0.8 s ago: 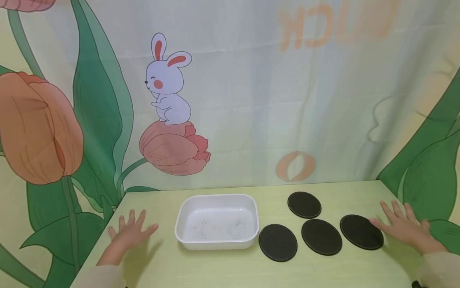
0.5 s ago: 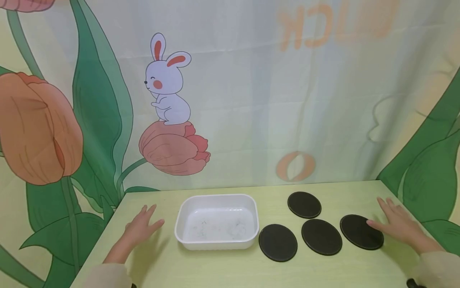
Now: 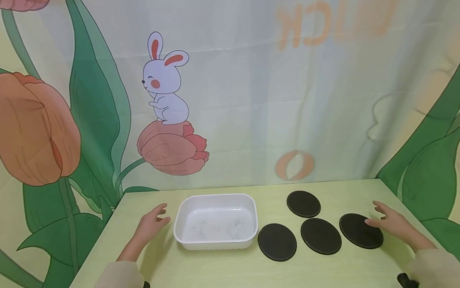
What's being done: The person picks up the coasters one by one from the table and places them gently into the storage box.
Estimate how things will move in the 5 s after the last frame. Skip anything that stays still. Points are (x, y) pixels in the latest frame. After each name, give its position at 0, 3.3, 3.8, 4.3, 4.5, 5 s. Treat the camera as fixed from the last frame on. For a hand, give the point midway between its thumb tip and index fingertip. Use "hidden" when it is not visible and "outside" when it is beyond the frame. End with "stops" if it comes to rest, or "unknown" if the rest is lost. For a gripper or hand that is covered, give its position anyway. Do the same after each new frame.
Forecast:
round black coaster: (361, 231) hidden hidden (346, 218) (335, 214) (313, 208)
left hand: (173, 206) (181, 212) stops

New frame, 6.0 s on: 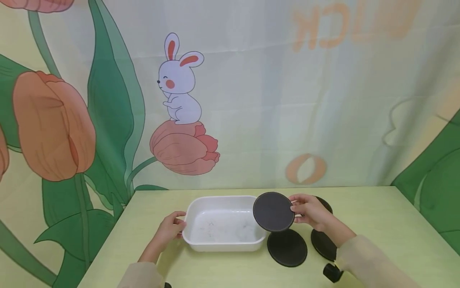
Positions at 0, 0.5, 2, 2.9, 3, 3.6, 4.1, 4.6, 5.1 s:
round black coaster: (274, 212) (254, 211) (218, 223) stops
right hand: (283, 200) (265, 199) (232, 211) (239, 207) (241, 206) (261, 202) (275, 207) (282, 215) (282, 221)

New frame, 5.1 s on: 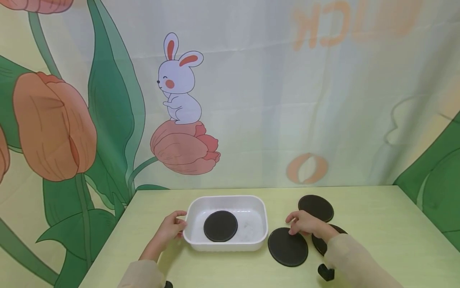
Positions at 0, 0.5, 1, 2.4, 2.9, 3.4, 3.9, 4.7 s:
round black coaster: (288, 246) (288, 246) (288, 245) (294, 250) (288, 249) (264, 232) (243, 220) (223, 217)
right hand: (283, 221) (283, 226) (285, 226) (294, 223) (290, 222) (272, 211) (255, 203) (238, 204)

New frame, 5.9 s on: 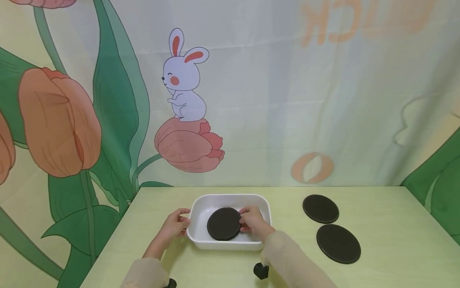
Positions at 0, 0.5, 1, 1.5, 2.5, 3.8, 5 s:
right hand: (239, 212) (241, 212) (245, 208) (258, 205) (301, 204) (329, 220) (334, 224)

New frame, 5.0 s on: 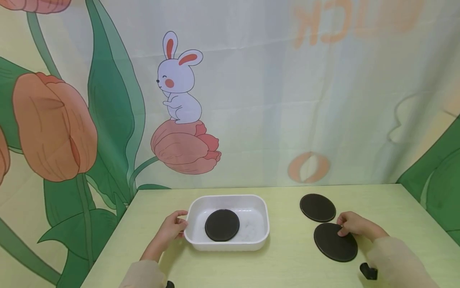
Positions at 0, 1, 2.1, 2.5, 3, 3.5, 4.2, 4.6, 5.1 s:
round black coaster: (336, 242) (336, 243) (316, 234) (299, 227) (276, 225) (252, 220) (229, 217) (223, 218) (221, 222)
right hand: (331, 222) (333, 220) (318, 214) (305, 209) (284, 208) (263, 205) (243, 204) (237, 206) (234, 210)

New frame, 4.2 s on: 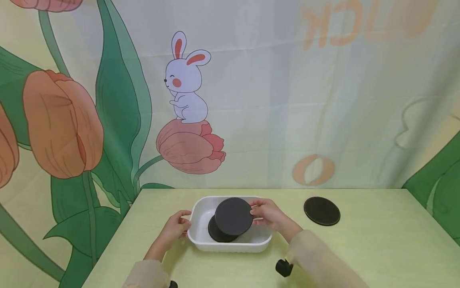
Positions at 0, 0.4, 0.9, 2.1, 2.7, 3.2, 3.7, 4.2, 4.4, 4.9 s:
round black coaster: (234, 217) (227, 218) (225, 223) stops
right hand: (247, 204) (241, 207) (238, 211) (244, 211) (255, 198) (277, 190) (298, 189) (313, 194) (317, 194) (321, 195)

